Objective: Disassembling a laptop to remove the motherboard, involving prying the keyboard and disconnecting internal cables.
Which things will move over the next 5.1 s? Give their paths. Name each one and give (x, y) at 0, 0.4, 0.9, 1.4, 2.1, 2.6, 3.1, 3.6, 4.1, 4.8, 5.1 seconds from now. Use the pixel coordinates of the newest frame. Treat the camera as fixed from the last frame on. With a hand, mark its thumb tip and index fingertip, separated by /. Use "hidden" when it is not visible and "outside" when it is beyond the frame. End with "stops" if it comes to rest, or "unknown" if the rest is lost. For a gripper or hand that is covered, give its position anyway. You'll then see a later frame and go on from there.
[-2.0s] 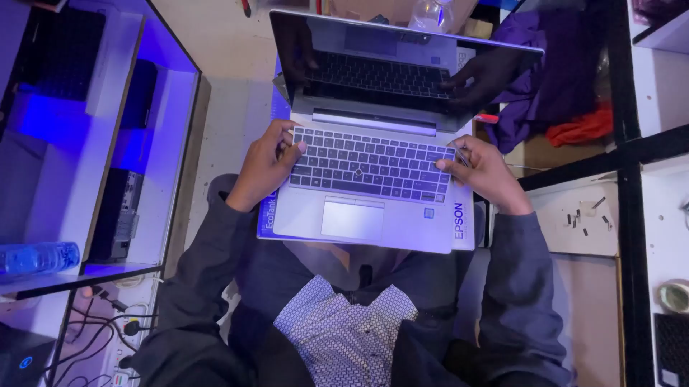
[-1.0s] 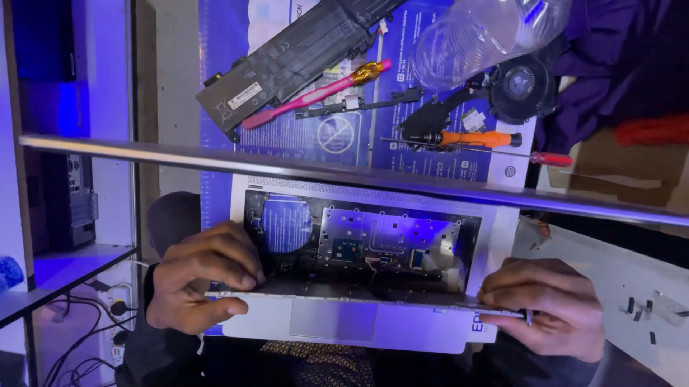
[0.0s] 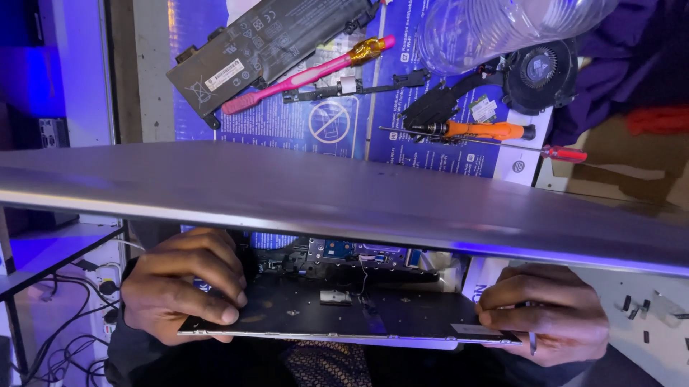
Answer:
metal tweezers: (532, 341) (532, 340) (538, 334) hidden hidden hidden (596, 287) (512, 255) (508, 268) (512, 270) (499, 269)
left hand: (233, 335)/(236, 312) (235, 334)/(238, 314) (237, 338)/(236, 311) (235, 334)/(235, 310) (234, 325)/(238, 302) (228, 316)/(238, 307) (236, 330)/(240, 311) (238, 335)/(241, 313) (240, 337)/(240, 311) stops
right hand: (478, 332)/(484, 318) (490, 342)/(485, 321) (557, 381)/(489, 317) (484, 270)/(473, 257) (450, 278)/(456, 258) (505, 264)/(441, 273) outside/(602, 245) (500, 256)/(486, 247) (488, 267)/(472, 261) (488, 265)/(475, 288) (489, 265)/(463, 274)

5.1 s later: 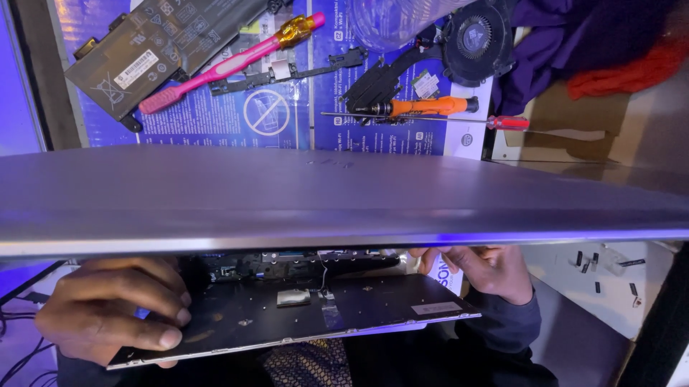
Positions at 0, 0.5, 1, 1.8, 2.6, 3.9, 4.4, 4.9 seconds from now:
laptop keyboard with black keys: (301, 315) (299, 317) (295, 318) (295, 316) (287, 322) (283, 321) stops
metal tweezers: (455, 245) (433, 247) (465, 259) (414, 227) (376, 217) (364, 215) (365, 204) (366, 215)
left hand: (186, 360)/(178, 332) (163, 341)/(179, 334) (156, 337)/(178, 331) (175, 341)/(180, 329) (159, 342)/(180, 335) (155, 339)/(181, 335) (146, 337)/(181, 335) (146, 337)/(179, 333)
right hand: (445, 242)/(422, 254) (445, 249)/(424, 259) (470, 269)/(435, 241) (419, 233)/(403, 222) (379, 224)/(360, 225) (366, 219)/(349, 226) (362, 218)/(354, 222) (358, 233)/(352, 223)

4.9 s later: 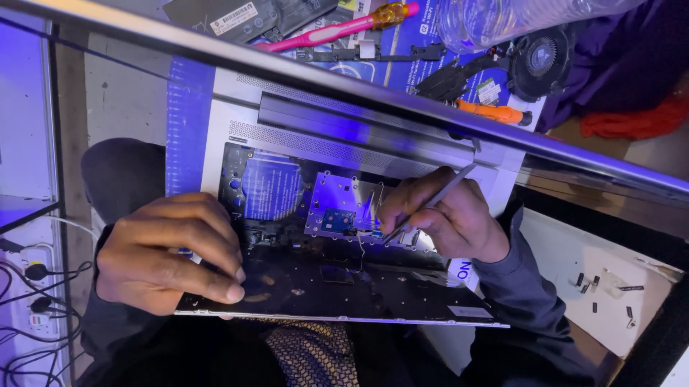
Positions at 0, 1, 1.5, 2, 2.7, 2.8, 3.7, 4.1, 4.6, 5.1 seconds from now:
laptop keyboard with black keys: (342, 290) (347, 295) (346, 292) (343, 290) (335, 288) (335, 287) stops
metal tweezers: (428, 203) (464, 226) (417, 246) (379, 261) (379, 269) (377, 265) (389, 237) (399, 266) (378, 260) (388, 247)
left hand: (215, 284)/(241, 287) (208, 300)/(238, 291) (217, 295)/(237, 291) (215, 293)/(236, 292) (201, 292)/(238, 293) (202, 291)/(238, 292) (213, 285)/(239, 285) (205, 281)/(240, 283) (207, 290)/(237, 289) (209, 292)/(238, 291)
right hand: (419, 218)/(410, 209) (448, 244)/(429, 237) (364, 255)/(352, 238) (373, 242)/(366, 239) (373, 246)/(362, 242) (368, 244)/(366, 241) (375, 231)/(375, 219) (373, 264)/(381, 233) (379, 257)/(371, 242) (391, 251)/(382, 238)

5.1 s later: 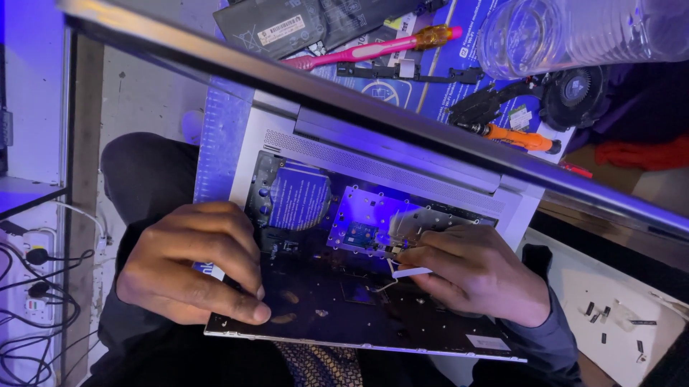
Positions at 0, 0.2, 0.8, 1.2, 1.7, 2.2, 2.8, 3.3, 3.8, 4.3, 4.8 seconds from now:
laptop keyboard with black keys: (366, 310) (365, 312) (373, 332) (366, 336) (362, 341) (361, 340) (367, 334) (368, 332) (369, 334) (375, 332) (363, 379)
metal tweezers: (409, 271) (420, 271) (471, 270) (379, 225) (403, 257) (373, 241) (370, 242) (370, 245) (386, 243) (540, 328) (615, 386)
left hand: (242, 313)/(268, 312) (236, 316)/(267, 315) (250, 327)/(265, 320) (261, 328)/(265, 327) (257, 323)/(265, 326) (253, 322)/(266, 327) (266, 325)/(266, 323) (268, 325)/(267, 321) (269, 329)/(265, 325) (227, 333)/(264, 314) (230, 385)/(238, 374)
right hand: (412, 275)/(402, 261) (417, 275)/(411, 263) (457, 286)/(442, 269) (363, 213)/(336, 238) (410, 285)/(369, 247) (354, 256)/(358, 246) (346, 256)/(349, 251) (353, 258)/(353, 254) (381, 253)/(382, 241) (528, 333)/(505, 315) outside/(600, 380)

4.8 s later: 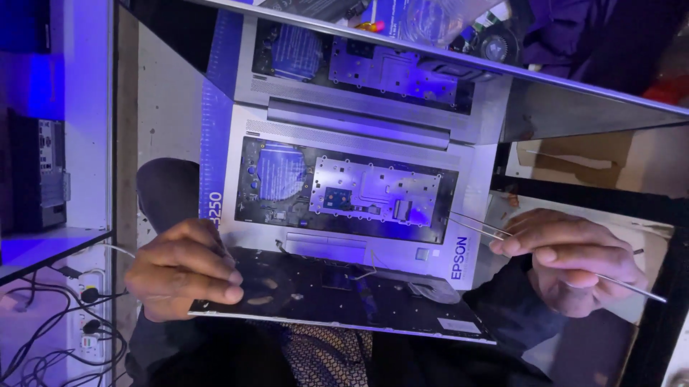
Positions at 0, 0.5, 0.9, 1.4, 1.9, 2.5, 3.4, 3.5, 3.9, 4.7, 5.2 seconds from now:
silver HP laptop: (355, 140) (355, 140) (355, 140) (355, 140) (355, 140) (349, 138) (331, 177) (329, 180) (345, 198) stops
laptop keyboard with black keys: (344, 295) (351, 318) (345, 339) outside outside outside outside outside outside outside outside
metal tweezers: (554, 256) (605, 336) (573, 351) (534, 369) outside outside (676, 258) (659, 246) outside outside (516, 130)
left hand: (231, 298)/(236, 289) (195, 310)/(192, 296) (186, 288)/(207, 262) (242, 314)/(258, 289) unknown
right hand: (584, 282)/(544, 256) (642, 336)/(602, 302) (482, 303)/(481, 287) (510, 343)/(496, 345) outside outside outside outside outside outside (530, 128)/(513, 120)

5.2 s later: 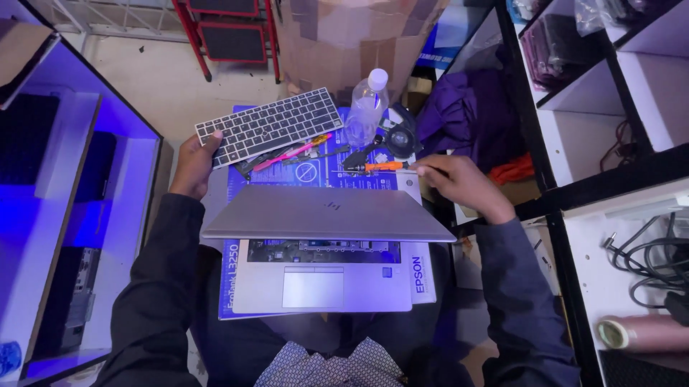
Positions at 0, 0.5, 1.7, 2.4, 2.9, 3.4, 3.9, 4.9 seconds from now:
silver HP laptop: (326, 239) (326, 239) (326, 239) (325, 242) (325, 241) (324, 243) (326, 241) (351, 176)
laptop keyboard with black keys: (270, 127) (273, 128) (262, 151) stops
metal tweezers: (415, 172) hidden (407, 196) (407, 196) (407, 196) (407, 196) (407, 196) hidden
left hand: (220, 127)/(225, 134) (206, 132)/(212, 137) (153, 179)/(165, 163) (206, 305)/(231, 265) (234, 321)/(241, 293) (263, 318)/(250, 295) (315, 297)/(321, 284) (315, 190)/(305, 185)
right hand: (421, 169)/(411, 168) (396, 186)/(389, 178) (473, 245)/(449, 207) (431, 302)/(420, 272) (388, 314)/(399, 298) (380, 312)/(384, 302) (384, 319)/(388, 305) (424, 204)/(437, 196)

